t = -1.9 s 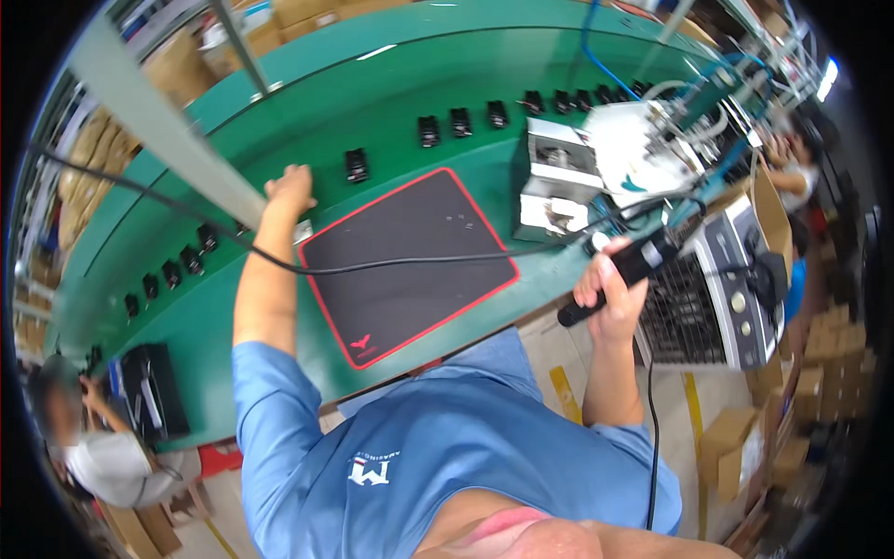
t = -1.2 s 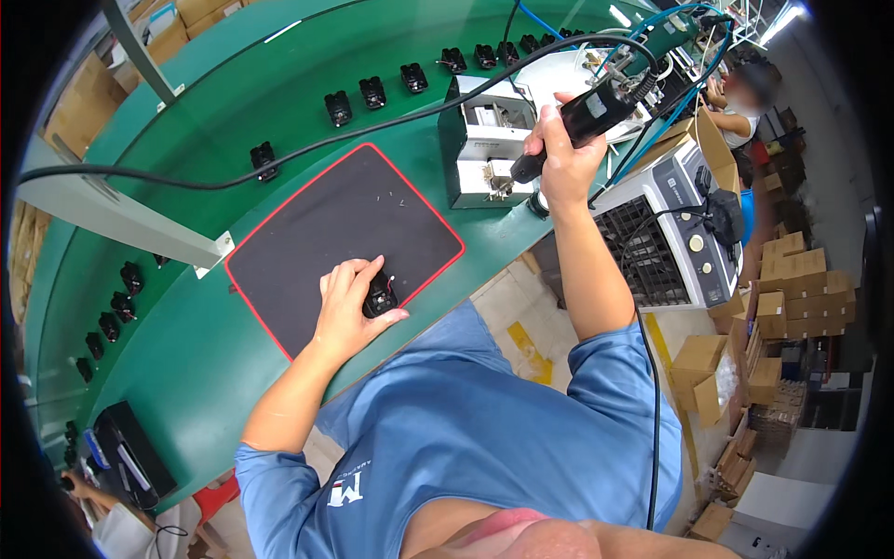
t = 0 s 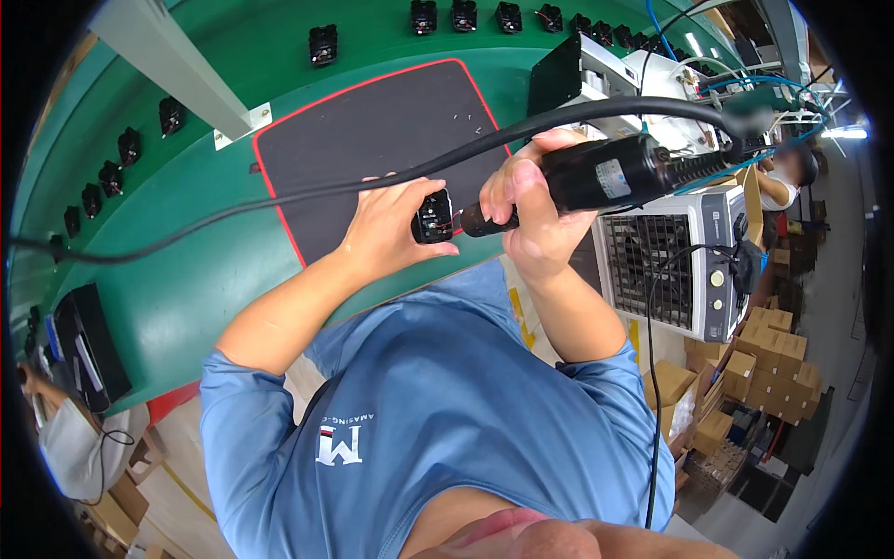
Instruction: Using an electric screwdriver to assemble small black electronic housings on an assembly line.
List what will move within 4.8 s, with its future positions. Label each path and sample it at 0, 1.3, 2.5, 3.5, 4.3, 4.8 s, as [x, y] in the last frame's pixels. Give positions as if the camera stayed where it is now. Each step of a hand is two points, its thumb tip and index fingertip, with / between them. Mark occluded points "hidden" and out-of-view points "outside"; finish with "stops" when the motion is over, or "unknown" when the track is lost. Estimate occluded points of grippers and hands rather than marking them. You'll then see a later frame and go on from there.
black electric screwdriver: [580, 179] [564, 187] [705, 138] [659, 145] [527, 178] [503, 147]
right hand: [515, 170]/[542, 133] [490, 180]/[523, 146] [683, 106]/[692, 98] [629, 124]/[639, 108] [452, 178]/[479, 146] [439, 159]/[456, 133]

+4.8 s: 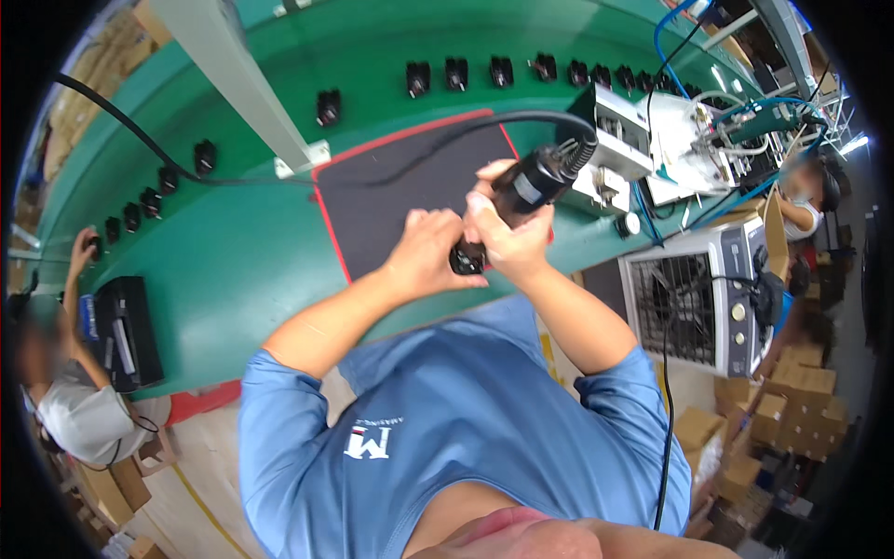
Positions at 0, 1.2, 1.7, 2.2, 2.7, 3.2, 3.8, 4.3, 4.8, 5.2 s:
black electric screwdriver: [525, 189] [655, 256] [699, 178] [687, 167] [680, 167] [681, 162] [622, 210] [574, 212] [571, 216] [569, 219]
small black electronic housing: [328, 108] [328, 109] [407, 136] [458, 214] [478, 211] [490, 229] [465, 236] [455, 239] stops
left hand: [478, 283]/[475, 233] [292, 133]/[324, 99] [342, 154]/[394, 110] [427, 257]/[450, 196] [449, 255]/[452, 191] [467, 272]/[470, 208] [481, 281]/[477, 212] stops
right hand: [472, 199]/[486, 177] [642, 242]/[651, 228] [674, 154]/[687, 142] [661, 146]/[674, 136] [657, 147]/[669, 137] [651, 144]/[664, 135] [584, 189]/[605, 159] [523, 202]/[547, 175] [523, 204]/[543, 178] [512, 211]/[540, 183]

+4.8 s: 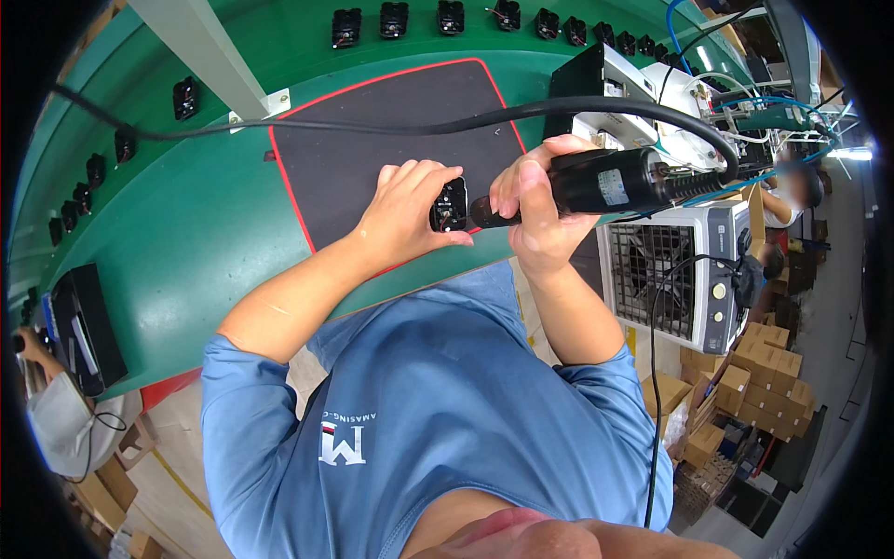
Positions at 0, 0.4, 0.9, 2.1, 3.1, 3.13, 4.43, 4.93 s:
black electric screwdriver: [581, 186] [578, 189] [577, 184] [699, 144] [576, 171] [572, 171] [628, 206] [638, 221]
small black electronic housing: [448, 204] [448, 205] [452, 203] [452, 207] [451, 212] [449, 213] [178, 97] [186, 97]
left hand: [461, 244]/[459, 171] [462, 245]/[457, 172] [460, 240]/[461, 171] [453, 242]/[454, 176] [461, 245]/[458, 194] [462, 246]/[457, 198] [201, 115]/[182, 76] [297, 172]/[309, 133]
right hand: [525, 166]/[553, 139] [512, 173]/[547, 144] [509, 175]/[540, 151] [678, 118]/[690, 111] [508, 159]/[544, 124] [501, 158]/[536, 124] [599, 191]/[611, 169] [623, 207]/[630, 192]

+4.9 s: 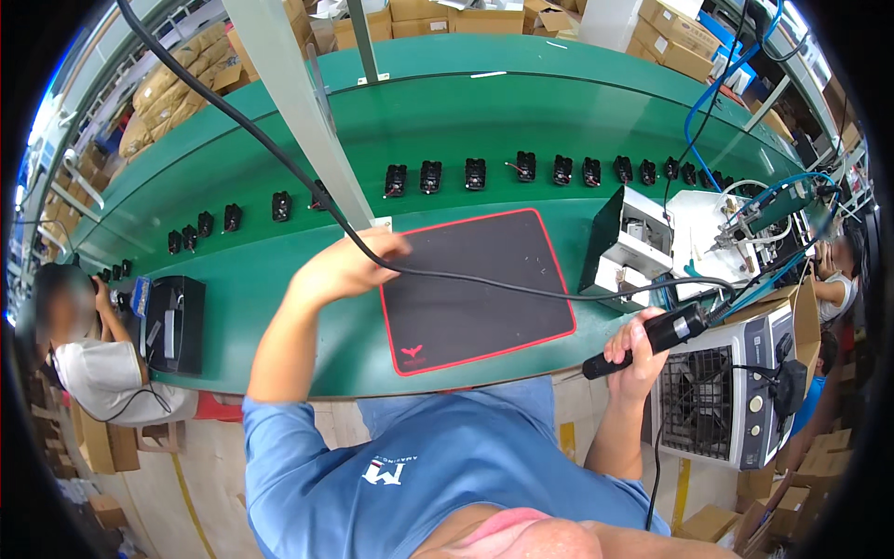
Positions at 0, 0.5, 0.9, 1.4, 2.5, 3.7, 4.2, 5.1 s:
black electric screwdriver: [651, 337] [686, 344] [702, 260] [695, 238] [584, 310] [587, 307] [702, 257] [696, 251]
small black electronic housing: [395, 179] [375, 169] [431, 261] [494, 317] [495, 334] [496, 325] stops
left hand: [391, 280]/[403, 253] [386, 182]/[392, 172] [430, 292]/[458, 249] [491, 345]/[509, 293] [503, 361]/[510, 307] stops
right hand: [637, 325]/[645, 313] [667, 327]/[680, 316] [679, 239]/[691, 232] [675, 224]/[681, 216] [547, 296]/[566, 271] [542, 297]/[563, 279] [681, 236]/[693, 226] [672, 237]/[684, 224]

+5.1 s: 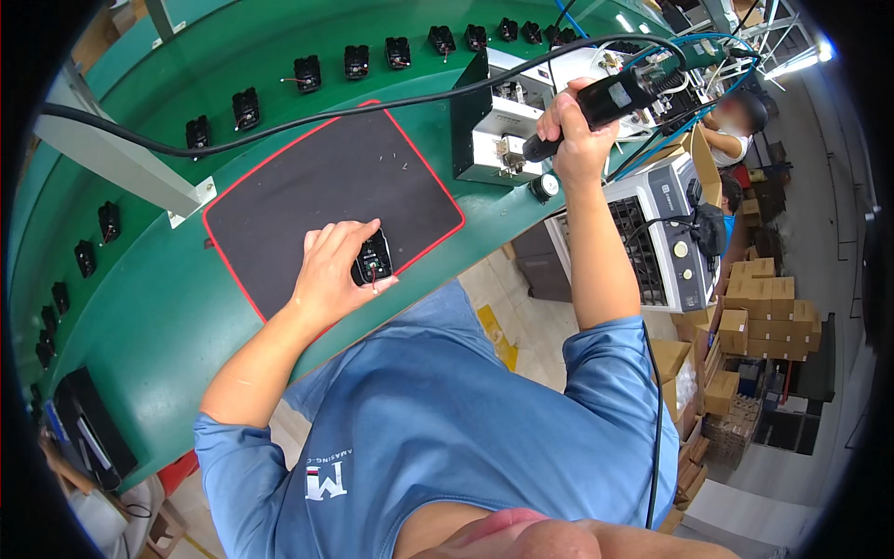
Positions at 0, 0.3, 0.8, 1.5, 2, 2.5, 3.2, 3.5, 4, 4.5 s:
black electric screwdriver: [594, 109] [571, 147] [455, 212] [427, 173] [522, 200] [620, 137] [593, 129] [591, 127] [579, 94] [561, 162]
small black electronic housing: [372, 257] [367, 259] [365, 268] [362, 270] [134, 187] [128, 195] [112, 216] stops
small black electronic housing: [198, 134] [198, 134] [198, 134] [198, 134] [198, 134] [170, 152] [296, 302] [394, 273] [403, 266] [381, 258]
left hand: [389, 284]/[377, 224] [388, 286]/[375, 224] [396, 292]/[383, 228] [388, 283]/[377, 231] [148, 204]/[129, 168] [176, 181]/[164, 135] [269, 334]/[235, 268] [367, 323]/[363, 242] [395, 304]/[392, 234] [399, 288]/[384, 226]
right hand: [561, 96]/[573, 81] [536, 132]/[547, 104] [394, 217]/[406, 179] [379, 181]/[391, 147] [484, 199]/[493, 175] [590, 114]/[602, 101] [556, 111]/[573, 98] [555, 111]/[570, 96] [550, 99]/[551, 73] [521, 149]/[535, 116]

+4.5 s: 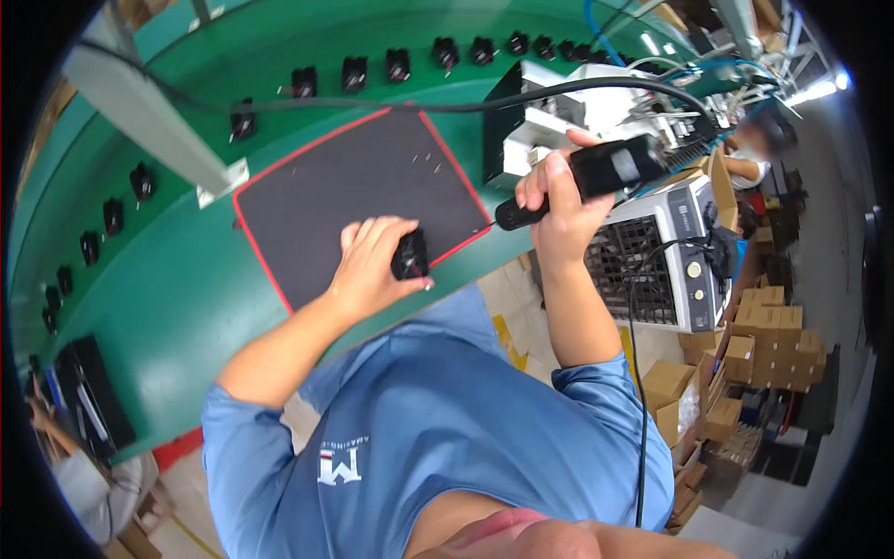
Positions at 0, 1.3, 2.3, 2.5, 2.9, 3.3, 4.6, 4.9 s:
black electric screwdriver: [590, 175] [518, 201] [625, 139] [623, 132] [613, 132] [505, 212] [554, 205] [554, 204]
left hand: [421, 287]/[413, 225] [427, 287]/[417, 228] [423, 286]/[413, 225] [423, 287]/[413, 226] [423, 287]/[412, 227] [426, 287]/[422, 233] [422, 271]/[425, 248] [420, 268]/[419, 257]
right hand: [553, 159]/[568, 130] [467, 203]/[482, 174] [598, 120]/[610, 107] [599, 116]/[611, 103] [584, 125]/[596, 104] [449, 209]/[462, 176] [509, 190]/[529, 158] [507, 192]/[532, 153]

